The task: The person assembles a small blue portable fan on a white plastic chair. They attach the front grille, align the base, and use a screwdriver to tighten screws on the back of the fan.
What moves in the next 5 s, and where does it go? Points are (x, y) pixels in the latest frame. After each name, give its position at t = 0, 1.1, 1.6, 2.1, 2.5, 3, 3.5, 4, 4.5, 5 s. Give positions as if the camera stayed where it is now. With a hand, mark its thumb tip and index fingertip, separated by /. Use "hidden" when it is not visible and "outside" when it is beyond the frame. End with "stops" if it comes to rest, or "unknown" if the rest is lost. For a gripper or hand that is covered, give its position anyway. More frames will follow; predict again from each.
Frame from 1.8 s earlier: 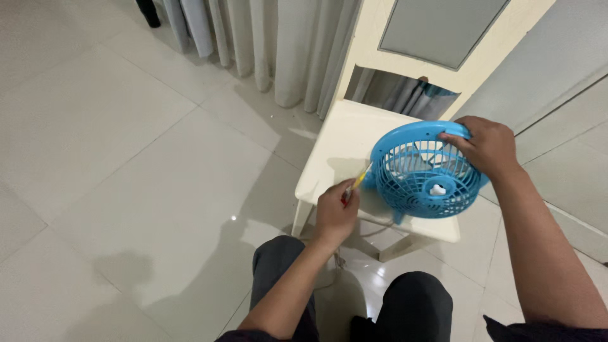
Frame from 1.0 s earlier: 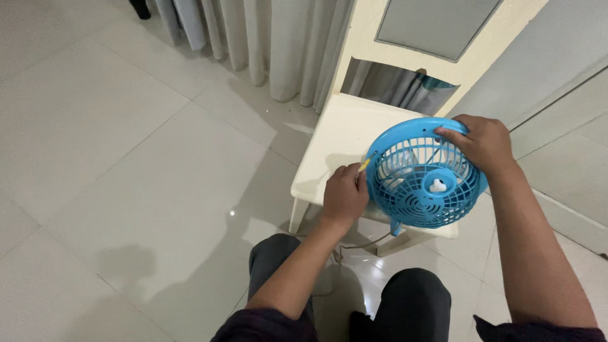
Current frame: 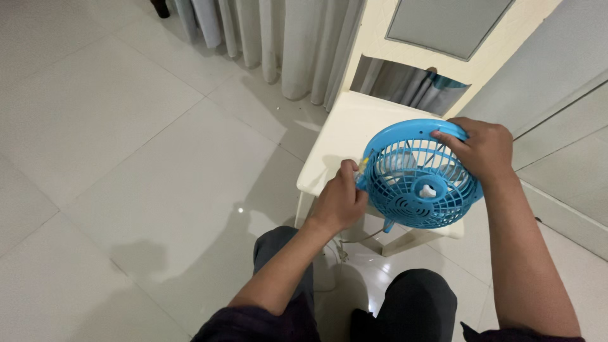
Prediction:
yellow and red screwdriver: (361, 169) (358, 163) (359, 167) (361, 165) (339, 178) (336, 178) (404, 148) (398, 152) (408, 154) (404, 153)
left hand: (359, 187)/(354, 169) (360, 166)/(349, 162) (356, 172)/(344, 180) (362, 169)/(352, 184) (325, 185)/(336, 199) (331, 186)/(336, 184) (404, 157)/(400, 147) (394, 165)/(390, 154) (410, 162)/(400, 168) (397, 170)/(390, 152)
right hand: (431, 135)/(445, 128) (437, 133)/(451, 125) (441, 134)/(457, 125) (440, 131)/(455, 125) (440, 129)/(452, 122) (443, 126)/(459, 118) (437, 135)/(456, 126) (432, 134)/(450, 126) stops

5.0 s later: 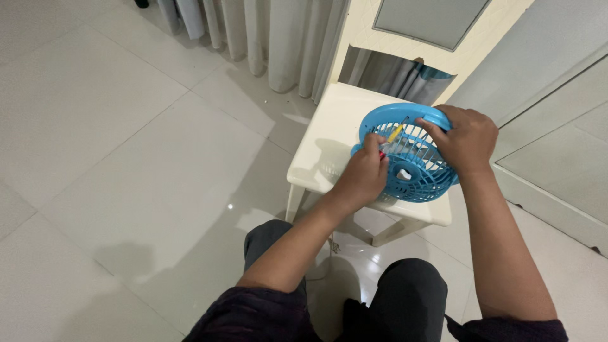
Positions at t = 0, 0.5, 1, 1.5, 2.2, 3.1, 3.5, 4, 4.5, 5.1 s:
yellow and red screwdriver: (391, 139) (391, 135) (395, 137) (395, 132) (394, 129) (394, 133) (392, 131) (393, 135) (391, 135) (355, 154)
left hand: (385, 156)/(378, 138) (381, 154)/(377, 138) (390, 152)/(380, 141) (393, 148)/(386, 138) (395, 140)/(379, 137) (394, 141)/(377, 147) (386, 135)/(373, 149) (384, 139)/(380, 152) (376, 140)/(379, 158) (346, 166)/(353, 180)
right hand: (416, 122)/(436, 113) (417, 122)/(435, 114) (417, 123)/(418, 105) (414, 119)/(420, 107) (416, 117)/(423, 104) (414, 117)/(421, 104) (416, 117)/(422, 104) (416, 117)/(422, 102) (415, 116)/(423, 101) (422, 120)/(436, 109)

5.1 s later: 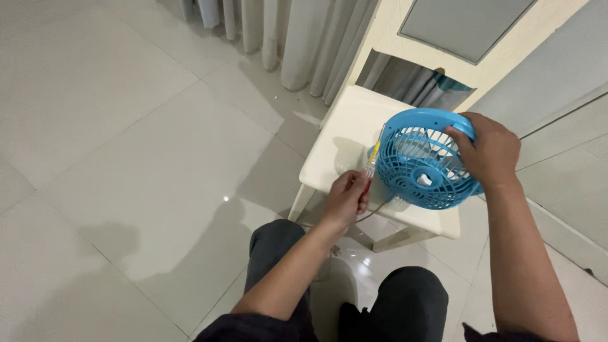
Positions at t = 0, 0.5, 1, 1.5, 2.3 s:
yellow and red screwdriver: (373, 159) (365, 176) (363, 168) (369, 153) (378, 156)
left hand: (364, 170)/(369, 184) (357, 182)/(356, 189) (356, 176)/(352, 177) (371, 156)/(367, 156) (374, 159)/(374, 167)
right hand: (444, 130)/(459, 120) (458, 118)/(464, 113) (452, 117)/(460, 114) (454, 116)/(461, 111) (451, 135)/(463, 121)

